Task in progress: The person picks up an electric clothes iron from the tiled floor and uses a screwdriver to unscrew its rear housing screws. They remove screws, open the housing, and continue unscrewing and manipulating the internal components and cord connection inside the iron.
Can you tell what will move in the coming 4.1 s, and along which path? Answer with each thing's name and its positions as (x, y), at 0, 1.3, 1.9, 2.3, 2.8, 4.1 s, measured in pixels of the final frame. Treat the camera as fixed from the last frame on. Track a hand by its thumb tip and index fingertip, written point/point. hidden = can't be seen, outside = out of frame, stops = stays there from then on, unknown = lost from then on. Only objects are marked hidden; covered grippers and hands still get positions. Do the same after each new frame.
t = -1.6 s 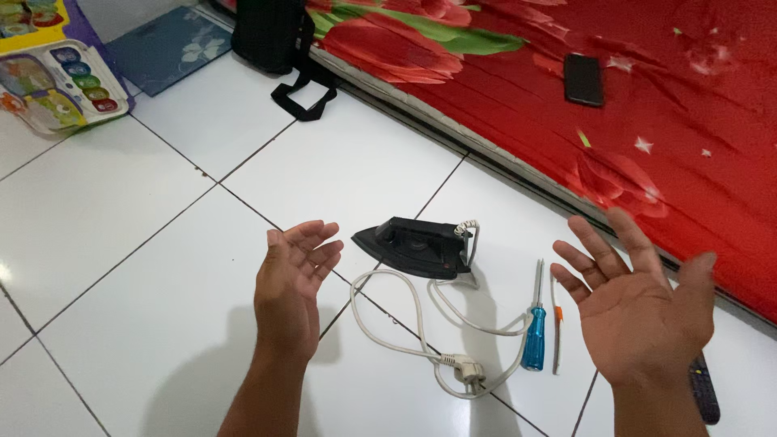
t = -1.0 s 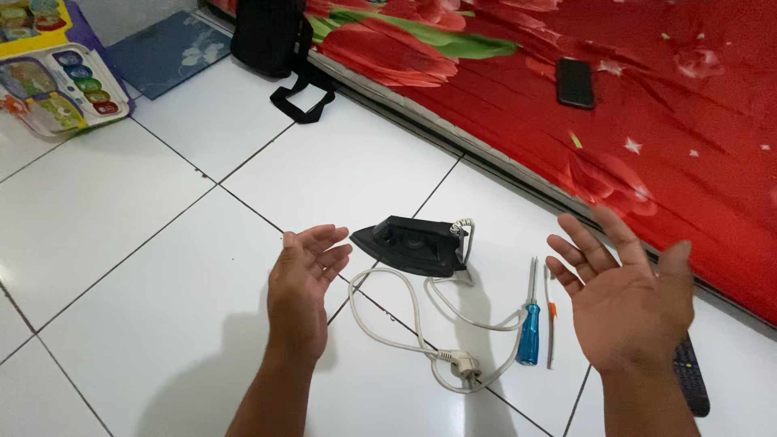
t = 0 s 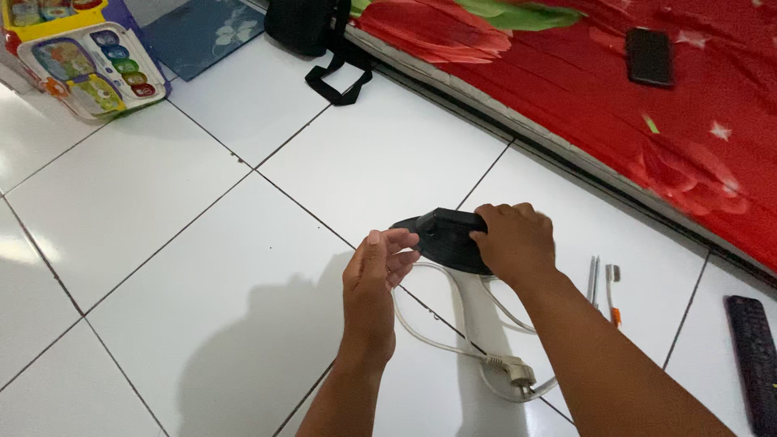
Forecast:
black clothes iron with white cord: (449, 239) (541, 261) (494, 320) (460, 318) (492, 359) (462, 326)
screwdriver with blue handle: (594, 306) (594, 306) (594, 306) (594, 306) (594, 306) (626, 281)
metal screwdriver shaft: (595, 279) (595, 279) (595, 279) (595, 279) hidden (620, 208)
small silver label sticker: hidden hidden hidden (487, 297) (494, 314) (464, 300)
left hand: (373, 233)/(409, 234) (506, 293)/(485, 267) (467, 278)/(450, 275) (400, 283)/(482, 283) (408, 303)/(520, 317) (398, 296)/(485, 289)
right hand: (476, 238)/(485, 225) (557, 288)/(526, 284) (526, 270)/(524, 282) (512, 332)/(523, 268) (546, 233)/(529, 222) (621, 277)/(617, 241)

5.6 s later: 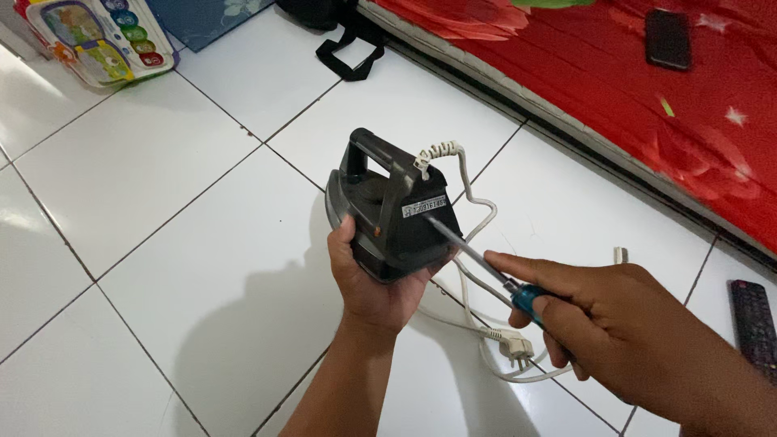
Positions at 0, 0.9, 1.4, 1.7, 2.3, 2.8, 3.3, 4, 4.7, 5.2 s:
black clothes iron with white cord: (391, 212) (394, 212) (430, 224) (433, 224) (429, 224) (429, 225) (433, 227) (436, 228) (424, 224) (413, 225)
screwdriver with blue handle: (524, 297) (499, 290) (576, 395) (576, 394) (568, 394) (566, 390) (539, 371) (551, 353) (544, 353) (537, 358)
metal screwdriver shaft: (467, 250) (447, 239) (489, 258) (483, 246) (474, 247) (475, 247) (469, 241) (496, 239) (500, 238) (500, 244)
small silver label sticker: (424, 205) (410, 193) (465, 215) (466, 215) (463, 212) (466, 212) (467, 207) (473, 204) (478, 203) (476, 211)
left hand: (346, 220)/(401, 183) (344, 218)/(405, 182) (383, 232)/(446, 215) (384, 229)/(452, 209) (379, 227)/(450, 210) (383, 228)/(450, 211) (381, 228)/(448, 217) (376, 230)/(448, 210) (371, 228)/(433, 196) (369, 232)/(422, 204)
right hand: (535, 299)/(501, 269) (479, 299)/(478, 238) (483, 280)/(470, 220) (485, 270)/(473, 215) (478, 271)/(471, 215) (474, 267)/(463, 217) (486, 265)/(464, 214) (515, 254)/(483, 204) (524, 248)/(491, 200) (523, 253)/(487, 208)

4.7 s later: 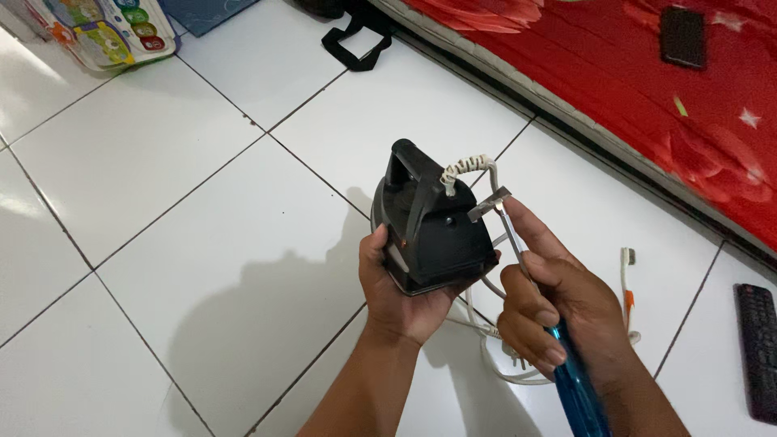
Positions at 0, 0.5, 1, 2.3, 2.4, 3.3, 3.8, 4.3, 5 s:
black clothes iron with white cord: (432, 223) (418, 225) (414, 230) (450, 244) (447, 242) (445, 242) (440, 240) (444, 232) (444, 232)
screwdriver with blue handle: (568, 368) (569, 371) (615, 354) (592, 363) (607, 364) (515, 310) (498, 318) (530, 291) (497, 236)
metal screwdriver shaft: (512, 239) (513, 246) (575, 220) (544, 281) (541, 276) (514, 220) (500, 235) (596, 196) (607, 198)
small silver label sticker: (489, 203) (486, 211) (560, 186) (539, 255) stops
left hand: (377, 226)/(442, 194) (375, 230)/(430, 203) (368, 231)/(423, 199) (397, 242)/(453, 221) (395, 239)/(453, 216) (419, 244)/(430, 238) (429, 249)/(417, 236) (405, 217)/(404, 206) (495, 257)/(470, 231)
right hand: (537, 251)/(502, 200) (535, 255)/(498, 208) (588, 231)/(568, 189) (548, 291)/(552, 254) (552, 298)/(560, 260) (465, 238)/(466, 227) (455, 253)/(463, 235) (584, 187)/(520, 201) (591, 203)/(569, 202)

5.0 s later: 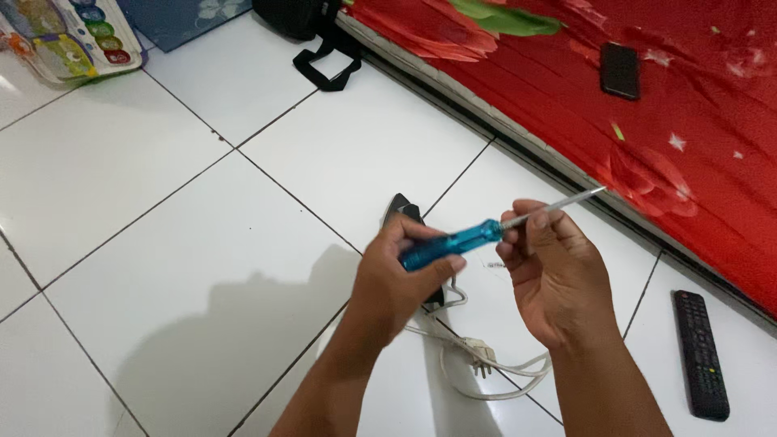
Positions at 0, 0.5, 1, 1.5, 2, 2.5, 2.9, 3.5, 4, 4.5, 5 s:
screwdriver with blue handle: (463, 242) (480, 275) (487, 285) (487, 289) (491, 301) (445, 270) (426, 249) (422, 260) (438, 268) (439, 275) (445, 267)
metal screwdriver shaft: (555, 205) (553, 209) (573, 226) (575, 236) (577, 248) (607, 241) (522, 228) (504, 249) (506, 250) (552, 238) (543, 219)
left hand: (461, 260)/(438, 237) (482, 293)/(466, 284) (486, 307)/(470, 296) (485, 306)/(464, 298) (492, 320)/(468, 309) (440, 290)/(428, 284) (399, 250)/(409, 250) (408, 262)/(411, 262) (416, 259)/(418, 271) (419, 265)/(424, 282) (419, 254)/(422, 281)
right hand: (542, 210)/(524, 209) (551, 208)/(536, 213) (588, 213)/(567, 220) (598, 222)/(576, 225) (607, 231)/(588, 232) (646, 215)/(621, 217) (535, 232)/(518, 223) (518, 253)/(493, 247) (510, 252)/(496, 249) (523, 260)/(485, 269) (536, 206)/(530, 178)

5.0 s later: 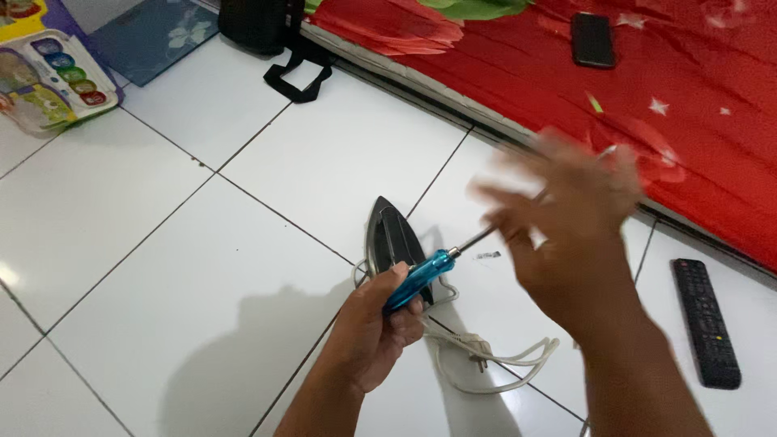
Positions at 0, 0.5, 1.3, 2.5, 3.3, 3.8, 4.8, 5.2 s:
black clothes iron with white cord: (395, 248) (395, 248) (395, 248) (396, 246) (401, 249) (378, 251) stops
screwdriver with blue handle: (425, 273) (429, 287) (439, 283) (481, 261) (524, 265) (485, 286) (465, 295) (465, 288)
metal screwdriver shaft: (516, 212) (537, 208) (508, 212) (461, 195) (451, 225) (422, 256) (413, 264) (412, 261)
left hand: (397, 264)/(404, 290) (405, 273)/(411, 298) (415, 275)/(428, 297) (423, 285)/(377, 222) (392, 242)/(348, 202) (369, 246)/(332, 203) (371, 251)/(337, 210) (371, 249)/(336, 208)
right hand: (495, 204)/(484, 178) (593, 162)/(580, 161) (531, 184)/(514, 188) (488, 251)/(479, 250) (539, 288)/(543, 263) (495, 307)/(497, 286) (477, 293)/(470, 287) (473, 301)/(467, 287)

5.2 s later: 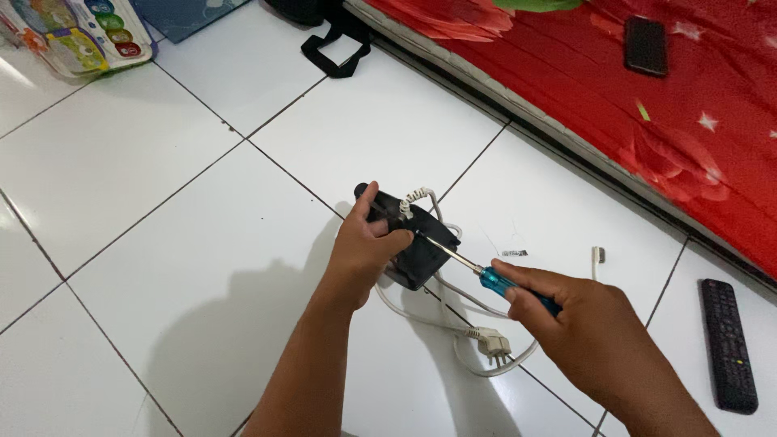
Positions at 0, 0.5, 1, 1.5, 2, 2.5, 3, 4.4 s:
screwdriver with blue handle: (504, 286) (520, 255) (509, 257) (517, 264) (522, 252) (512, 258) (519, 270) (531, 262)
metal screwdriver shaft: (450, 252) (450, 240) (442, 236) (449, 239) (451, 236) (448, 238) (454, 244) (458, 242)
right hand: (513, 301)/(504, 286) (533, 250)/(554, 241) (516, 275)/(525, 263) (533, 262)/(545, 273) (531, 257)/(578, 202) (518, 274)/(527, 260) (546, 265)/(551, 286) (571, 245)/(580, 235)

